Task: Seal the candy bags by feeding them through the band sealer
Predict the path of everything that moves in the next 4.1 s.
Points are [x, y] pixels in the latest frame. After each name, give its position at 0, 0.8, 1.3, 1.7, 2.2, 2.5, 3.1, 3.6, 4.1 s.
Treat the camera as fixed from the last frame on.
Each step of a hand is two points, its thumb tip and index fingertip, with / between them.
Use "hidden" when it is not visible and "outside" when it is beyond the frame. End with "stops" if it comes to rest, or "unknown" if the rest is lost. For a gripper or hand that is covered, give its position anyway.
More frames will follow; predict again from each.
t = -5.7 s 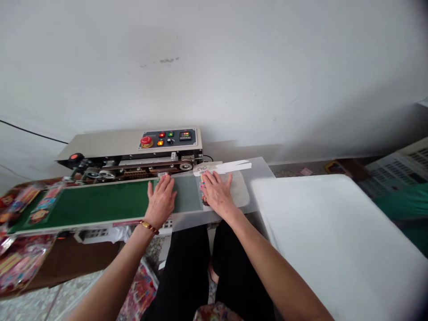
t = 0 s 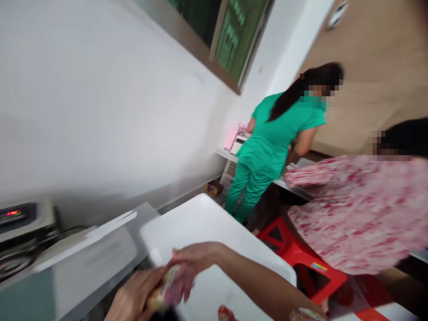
stack of pink candy bags: [171, 287] [97, 254] [98, 255] [94, 258] [101, 254] [105, 253] [110, 250] [106, 253] [111, 252]
candy bag: hidden hidden hidden [50, 283] [40, 287] outside hidden hidden hidden
candy bag: hidden hidden hidden hidden hidden hidden [61, 275] [16, 302] outside
left hand: [161, 297]/[170, 275] [97, 258]/[99, 260] [60, 272]/[56, 256] [38, 283]/[46, 273] [52, 284]/[61, 263] outside [71, 278]/[75, 259] [30, 299]/[35, 269] [75, 277]/[82, 260]
right hand: [172, 255]/[172, 289] [96, 248]/[99, 247] [107, 239]/[118, 228] [79, 259]/[72, 252] [86, 258]/[80, 251] [77, 262]/[71, 257] [97, 251]/[90, 246] [89, 258]/[83, 254] [92, 242]/[87, 245]

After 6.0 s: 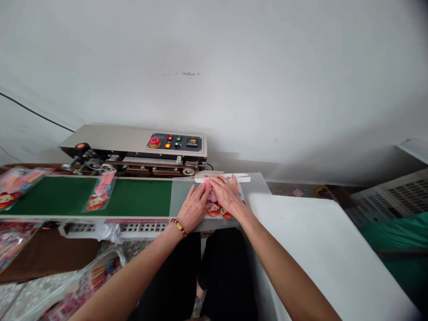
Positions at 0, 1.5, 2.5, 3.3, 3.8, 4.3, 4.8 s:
candy bag: [211, 198] [195, 196] [57, 178] [57, 178] [57, 178] hidden hidden
candy bag: hidden [215, 200] [205, 195] [204, 196] [172, 192] [108, 193] [108, 193]
candy bag: hidden [229, 200] [227, 202] [227, 202] [222, 201] [205, 195] [207, 193]
left hand: [209, 202]/[211, 189] [196, 200]/[202, 188] [203, 204]/[209, 187] [202, 205]/[208, 188] [172, 196]/[177, 187] [207, 201]/[211, 186] [205, 203]/[210, 186]
right hand: [218, 187]/[209, 185] [232, 194]/[226, 187] [210, 177]/[203, 180] [216, 178]/[207, 176] [226, 197]/[221, 187] [215, 182]/[209, 181] [210, 177]/[204, 179]

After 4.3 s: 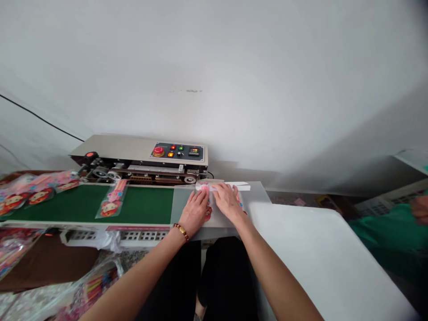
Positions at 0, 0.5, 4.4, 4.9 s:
stack of yellow candy bags: hidden hidden outside [252, 237]
left hand: [207, 208]/[212, 193] [205, 210]/[210, 193] outside/[295, 308] [254, 255]/[249, 234]
right hand: [216, 190]/[210, 188] [211, 184]/[205, 186] outside [277, 246]/[261, 254]

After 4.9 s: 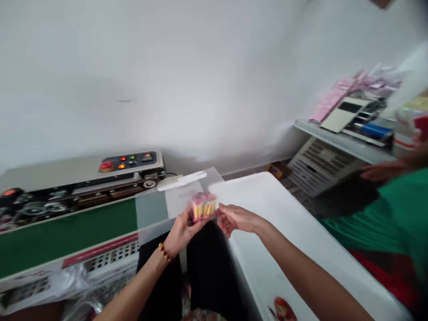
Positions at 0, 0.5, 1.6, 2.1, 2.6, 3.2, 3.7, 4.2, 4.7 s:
stack of yellow candy bags: [204, 208] [183, 199] [178, 195] [179, 197] [183, 195] stops
candy bag: hidden hidden hidden [164, 200] [163, 201] [108, 216] [108, 216] [108, 216] hidden
candy bag: hidden hidden hidden hidden hidden [165, 200] [131, 210] [53, 230] [53, 230]
candy bag: hidden hidden hidden hidden hidden hidden hidden [149, 197] outside
left hand: [206, 219]/[203, 208] [185, 197]/[185, 194] [166, 196]/[172, 189] [168, 197]/[173, 190] [165, 200]/[169, 191] [166, 200]/[170, 191] [137, 205]/[141, 198] [159, 203]/[163, 192] [164, 201]/[168, 191]
right hand: [218, 205]/[214, 218] [182, 194]/[185, 188] [178, 195]/[176, 184] [177, 195]/[174, 187] [179, 192]/[176, 187] [175, 192]/[171, 188] [168, 196]/[165, 189] [178, 194]/[174, 187] [172, 194]/[168, 189]

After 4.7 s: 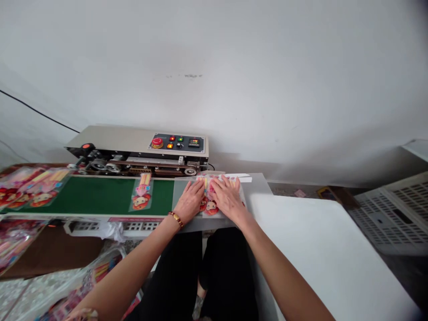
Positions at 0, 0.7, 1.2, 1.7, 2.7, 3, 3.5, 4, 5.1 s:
candy bag: [200, 195] [62, 190] [62, 190] [62, 190] hidden hidden hidden hidden hidden
candy bag: hidden [200, 195] [193, 195] [57, 189] [57, 189] [57, 189] hidden hidden hidden
candy bag: hidden hidden [209, 198] [206, 196] [81, 191] [81, 191] [81, 191] hidden hidden
candy bag: hidden hidden hidden hidden [194, 193] [164, 190] [106, 190] [106, 190] hidden
candy bag: hidden hidden hidden hidden [231, 197] [202, 194] [203, 193] [207, 196] [184, 194]
left hand: [201, 195]/[207, 186] [205, 197]/[209, 186] [199, 195]/[202, 185] [198, 196]/[204, 188] [196, 196]/[200, 184] [177, 193]/[182, 184] [204, 199]/[210, 189] [207, 203]/[214, 191] [184, 196]/[188, 188]
right hand: [211, 191]/[207, 183] [212, 192]/[207, 185] [212, 194]/[208, 187] [210, 191]/[205, 184] [229, 197]/[226, 185] [202, 193]/[201, 182] [235, 199]/[230, 195] [212, 176]/[206, 179] [316, 263]/[309, 254]

